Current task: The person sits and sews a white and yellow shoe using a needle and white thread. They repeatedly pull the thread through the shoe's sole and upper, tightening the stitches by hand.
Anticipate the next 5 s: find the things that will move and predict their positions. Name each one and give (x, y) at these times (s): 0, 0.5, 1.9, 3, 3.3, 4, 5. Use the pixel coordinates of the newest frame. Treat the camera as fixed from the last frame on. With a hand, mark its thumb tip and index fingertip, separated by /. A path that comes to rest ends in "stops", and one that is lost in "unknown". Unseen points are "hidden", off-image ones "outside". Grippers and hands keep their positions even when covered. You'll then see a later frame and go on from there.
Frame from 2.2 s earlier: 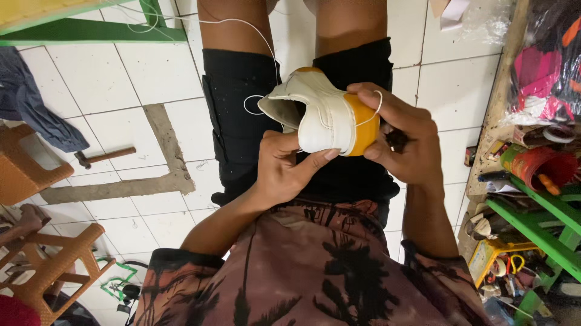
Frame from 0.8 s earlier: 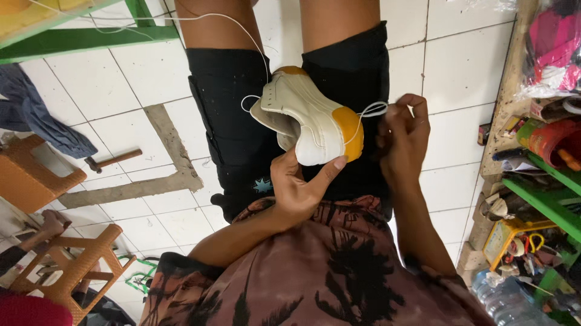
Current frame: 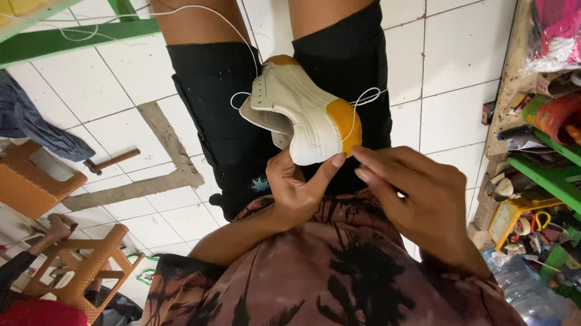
white and yellow shoe: (301, 110) (302, 113) (305, 110) (328, 105) (330, 105) (331, 103) (337, 105)
sewing awl needle: (352, 155) (349, 155) (359, 145) (410, 120) (401, 116) hidden (473, 146)
white thread: (363, 98) (363, 98) (363, 98) (299, 136) (322, 126) (330, 123) (419, 136)
left hand: (340, 156)/(331, 145) (339, 155)/(331, 144) (350, 148)/(340, 132) (310, 140)/(303, 139) (339, 143)/(340, 148) (356, 136)/(358, 142) (343, 127)/(334, 142)
right hand: (362, 169)/(355, 148) (363, 160)/(351, 147) (368, 146)/(374, 154) (409, 119)/(407, 117) (403, 123)/(410, 110) (416, 131)/(400, 126) (516, 146)/(521, 152)

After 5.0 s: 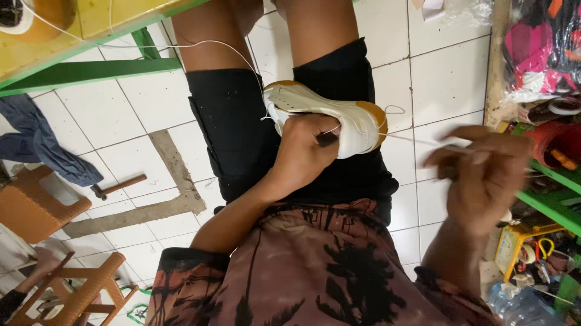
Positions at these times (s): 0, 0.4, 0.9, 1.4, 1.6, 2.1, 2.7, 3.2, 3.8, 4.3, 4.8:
white and yellow shoe: (330, 116) (329, 119) (331, 115) (324, 115) (322, 115) (320, 114) (323, 115) (316, 111) (318, 113) (319, 114) (312, 129)
sewing awl needle: (445, 145) (424, 163) (401, 124) (393, 127) (390, 129) (381, 133) hidden hidden hidden hidden (368, 146)
white thread: (399, 138) (393, 148) (376, 118) (381, 138) (384, 136) (367, 125) (364, 142) (360, 134) (361, 143) (368, 140) (347, 118)
left hand: (337, 135)/(329, 147) (319, 140)/(310, 151) (323, 132)/(308, 147) (311, 129)/(317, 143) (305, 131)/(315, 144) (295, 146)/(313, 143) (302, 134)/(317, 123) (286, 127)/(296, 142) (328, 138)/(336, 129) (335, 134)/(329, 151) (309, 146)/(325, 152)
right hand: (478, 143)/(483, 147) (433, 159)/(431, 164) (384, 119)/(375, 100) (400, 171)/(400, 161) (418, 172)/(418, 144) (340, 149)/(345, 98) (343, 152)/(373, 157) (336, 148)/(362, 133) (339, 148)/(366, 146) (340, 149)/(366, 140) (324, 174)/(331, 111)

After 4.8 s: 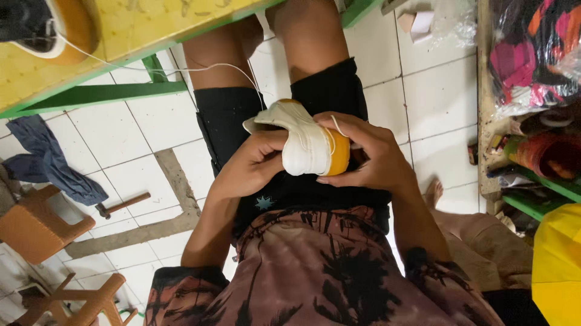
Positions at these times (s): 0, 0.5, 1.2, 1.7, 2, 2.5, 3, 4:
white and yellow shoe: (304, 138) (298, 107) (262, 125) (257, 89) (253, 85) (247, 78) (244, 79) (250, 71)
sewing awl needle: (356, 152) (338, 127) (324, 150) (302, 130) (294, 120) hidden hidden hidden
white thread: (336, 127) (254, 109) (312, 114) (324, 119) (329, 116) (326, 107) (321, 104) (326, 99)
left hand: (302, 153)/(317, 159) (240, 108)/(218, 91) (237, 130)/(250, 121) (242, 102)/(256, 112) (256, 103)/(257, 99) (270, 118)/(254, 101) (270, 115)/(257, 101) (276, 105)/(261, 96)
right hand: (317, 179)/(321, 121) (303, 137)/(323, 84) (280, 168)/(296, 95) (270, 130)/(295, 84) (265, 121)/(284, 77) (266, 114)/(283, 76) (263, 113)/(286, 77) (273, 104)/(279, 60)

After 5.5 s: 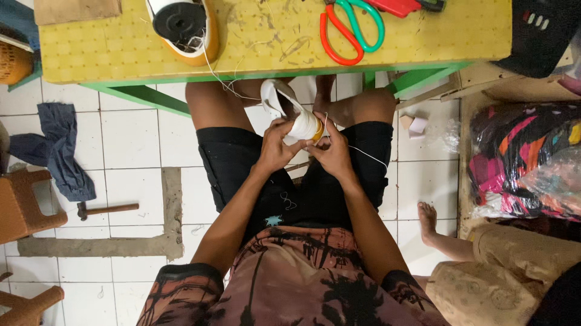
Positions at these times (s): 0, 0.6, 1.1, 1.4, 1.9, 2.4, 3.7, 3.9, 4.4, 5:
white and yellow shoe: (294, 112) (309, 147) (316, 146) (314, 142) (317, 135) (315, 125) (312, 136) stops
sewing awl needle: (323, 142) (350, 173) (365, 161) (360, 162) (363, 154) (357, 151) (354, 147) (349, 143) stops
white thread: (349, 146) (347, 149) (358, 139) (352, 137) (359, 135) (359, 126) (363, 110) stops
left hand: (309, 141)/(303, 132) (324, 176)/(313, 149) (315, 179)/(310, 176) (316, 171)/(314, 167) (322, 158)/(325, 142) (328, 151)/(330, 141) (321, 156)/(328, 159) stops
right hand: (308, 147)/(316, 112) (315, 182)/(336, 132) (340, 171)/(353, 110) (335, 169)/(343, 113) (336, 162)/(346, 123) (335, 154)/(345, 123) (359, 149)/(352, 142) (348, 148)/(344, 139) (348, 147)/(343, 141) (351, 142)/(341, 139)

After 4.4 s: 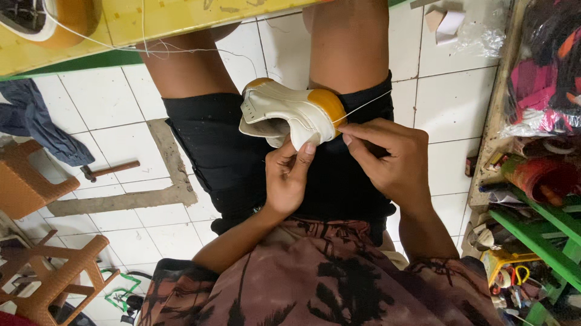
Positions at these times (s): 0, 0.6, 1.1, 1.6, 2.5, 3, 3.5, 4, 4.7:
white and yellow shoe: (294, 112) (292, 114) (289, 113) (285, 114) (306, 144) (311, 137) (315, 137) (312, 134) (313, 129)
sewing awl needle: (343, 131) (340, 130) (341, 127) (347, 130) (379, 147) (368, 142) (388, 132) (378, 131) hidden
white thread: (360, 107) (360, 107) (360, 107) (360, 107) (360, 107) (207, 83) (205, 90) (308, 172) (307, 168)
left hand: (312, 143)/(320, 133) (312, 144)/(318, 134) (314, 140)/(320, 130) (313, 139)/(322, 134) (326, 177)/(346, 165) (319, 154)/(324, 151) (337, 170)/(345, 168) (307, 164)/(315, 164) (325, 150)/(311, 170)
right hand: (344, 132)/(336, 126) (348, 129)/(332, 128) (345, 126)/(337, 132) (335, 125)/(342, 137) (373, 154)/(379, 156) (374, 143)/(392, 152) (390, 139)/(391, 138) (383, 134)/(392, 134) (387, 144)/(390, 147)

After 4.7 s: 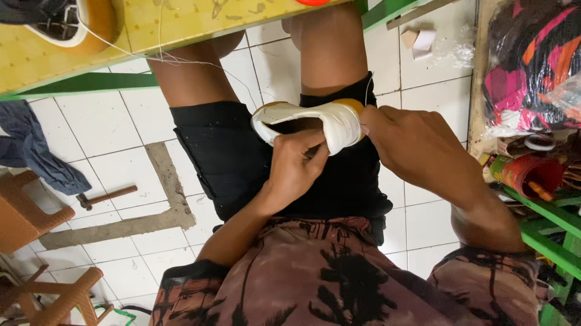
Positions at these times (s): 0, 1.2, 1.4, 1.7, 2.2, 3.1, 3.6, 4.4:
white and yellow shoe: (310, 123) (318, 125) (319, 124) (317, 122) (324, 124) (323, 123) (316, 123) (322, 122)
sewing awl needle: hidden (398, 128) (401, 152) (395, 155) (388, 157) hidden hidden (372, 160)
white thread: (309, 152) (374, 127) (375, 137) (364, 112) (386, 123) (371, 123) (356, 122) (349, 150)
left hand: (323, 141)/(312, 160) (320, 142)/(312, 151) (313, 142)/(304, 152) (320, 139)/(301, 150) (329, 149)/(324, 148) (324, 144)/(319, 148) (291, 150)/(295, 163) (337, 140)/(336, 137)
right hand: (379, 132)/(382, 134) (413, 124)/(409, 131) (423, 164)/(400, 124) (385, 129)/(366, 115) (379, 142)/(405, 119) (394, 118)/(403, 96) (338, 142)/(346, 98) (340, 169)/(344, 153)

